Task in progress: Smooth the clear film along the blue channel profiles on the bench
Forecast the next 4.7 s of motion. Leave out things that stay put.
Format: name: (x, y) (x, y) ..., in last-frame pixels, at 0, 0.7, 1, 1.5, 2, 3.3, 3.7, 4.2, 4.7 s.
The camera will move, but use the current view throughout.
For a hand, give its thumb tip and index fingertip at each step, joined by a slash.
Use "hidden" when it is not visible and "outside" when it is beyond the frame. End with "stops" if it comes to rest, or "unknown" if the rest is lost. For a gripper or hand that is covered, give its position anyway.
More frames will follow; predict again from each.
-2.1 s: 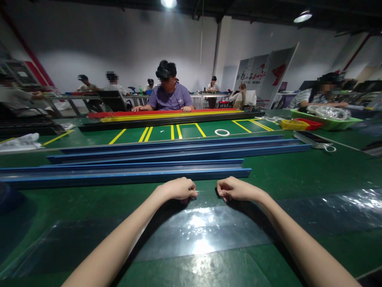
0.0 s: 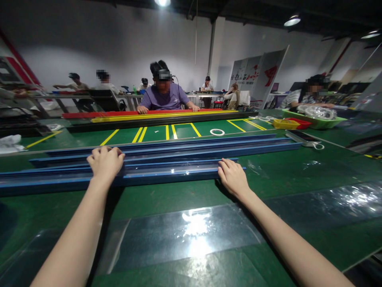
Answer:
clear plastic film strip: (155, 169) (148, 174) (140, 175) (138, 173) (134, 175) (133, 173) (132, 174) (133, 175) (135, 175)
left hand: (127, 152)/(120, 154) (190, 173)/(189, 162) (178, 171)/(178, 161) (185, 169)/(185, 160) (172, 170)/(172, 162) (182, 170)/(182, 160) (173, 170)/(175, 162) (187, 170)/(189, 161) (183, 171)/(184, 166)
right hand: (219, 168)/(218, 164) (212, 172)/(211, 163) (226, 163)/(225, 158) (218, 169)/(217, 162) (226, 164)/(224, 159) (215, 171)/(215, 162) (223, 165)/(222, 159) (215, 171)/(215, 162) (219, 167)/(219, 161)

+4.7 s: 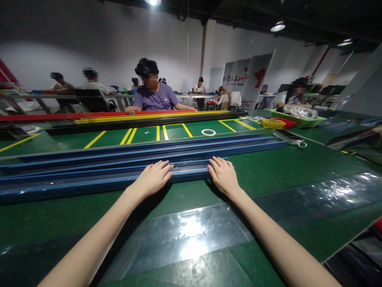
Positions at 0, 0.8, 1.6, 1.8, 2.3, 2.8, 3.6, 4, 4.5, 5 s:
left hand: (172, 173)/(173, 167) (189, 180)/(189, 171) (191, 177)/(191, 170) (190, 176)/(191, 171) (190, 175)/(190, 171) (190, 175)/(190, 172) (190, 175)/(190, 173) (190, 175)/(189, 174) stops
right hand: (209, 167)/(208, 161) (233, 152)/(228, 154) (229, 159)/(231, 167) (228, 161)/(232, 167) (228, 163)/(229, 166) (227, 163)/(228, 166) stops

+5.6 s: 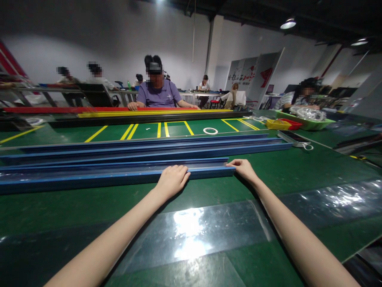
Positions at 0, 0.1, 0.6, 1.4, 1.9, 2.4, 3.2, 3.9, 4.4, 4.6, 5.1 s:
clear plastic film strip: (119, 172) (120, 172) (118, 172) (118, 173) (117, 172) (118, 173) (116, 173) (114, 173) (102, 173) (98, 172) (94, 172)
long blue channel profile: (118, 176) (118, 176) (118, 176) (118, 176) (118, 176) (118, 176) (118, 176) (118, 176) (118, 176) (118, 176) (92, 177)
left hand: (189, 174)/(185, 175) (190, 174)/(185, 175) (190, 174)/(187, 170) (189, 172)/(183, 174) (190, 173)/(182, 174) (190, 173)/(183, 174) (190, 173)/(183, 175) (189, 174)/(184, 173) (180, 175)/(176, 172) (175, 176)/(169, 174) (169, 177)/(159, 175)
right hand: (227, 165)/(228, 167) (227, 165)/(228, 167) (227, 165)/(228, 167) (227, 165)/(228, 167) (227, 165)/(228, 168) (227, 165)/(228, 168) (228, 164)/(228, 168) (238, 167)/(230, 161) (236, 152)/(229, 150) (217, 150)/(211, 150) (187, 167)/(191, 171)

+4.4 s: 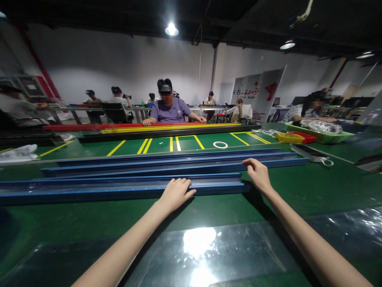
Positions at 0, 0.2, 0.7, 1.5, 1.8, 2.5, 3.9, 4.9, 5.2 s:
left hand: (195, 191)/(191, 187) (190, 191)/(183, 188) (184, 192)/(174, 189) stops
right hand: (249, 167)/(242, 165) (230, 165)/(224, 165) (201, 182)/(205, 187) (199, 188)/(202, 188) stops

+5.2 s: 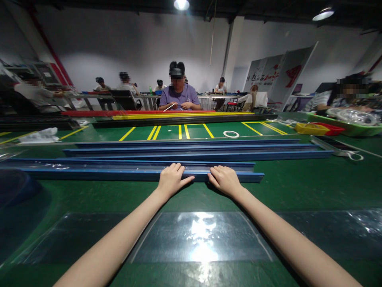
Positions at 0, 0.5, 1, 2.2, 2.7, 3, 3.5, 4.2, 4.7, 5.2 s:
clear plastic film strip: (134, 168) (133, 168) (134, 168) (142, 168) (150, 169) stops
long blue channel profile: (133, 172) (132, 172) (132, 172) (141, 172) (150, 173) stops
right hand: (209, 174)/(213, 177) (209, 175)/(213, 177) (209, 174)/(213, 177) (225, 176)/(226, 177) (235, 179)/(237, 178) (220, 180)/(223, 176) (213, 178)/(214, 177) stops

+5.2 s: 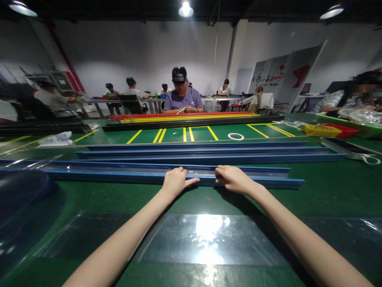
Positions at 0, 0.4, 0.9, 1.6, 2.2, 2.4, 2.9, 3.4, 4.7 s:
clear plastic film strip: (156, 171) (162, 171) (173, 171) (173, 172) (173, 172) (173, 172) (173, 172) (173, 172) (196, 171)
long blue channel profile: (156, 175) (162, 175) (173, 174) (173, 175) (173, 175) (173, 175) (173, 175) (173, 175) (196, 175)
right hand: (218, 180)/(218, 180) (227, 181)/(227, 180) (244, 180)/(243, 180) (223, 182)/(228, 179) (217, 182)/(218, 177) (214, 182)/(215, 176) (214, 180)/(214, 178) (213, 180)/(215, 178) (240, 181)/(238, 178)

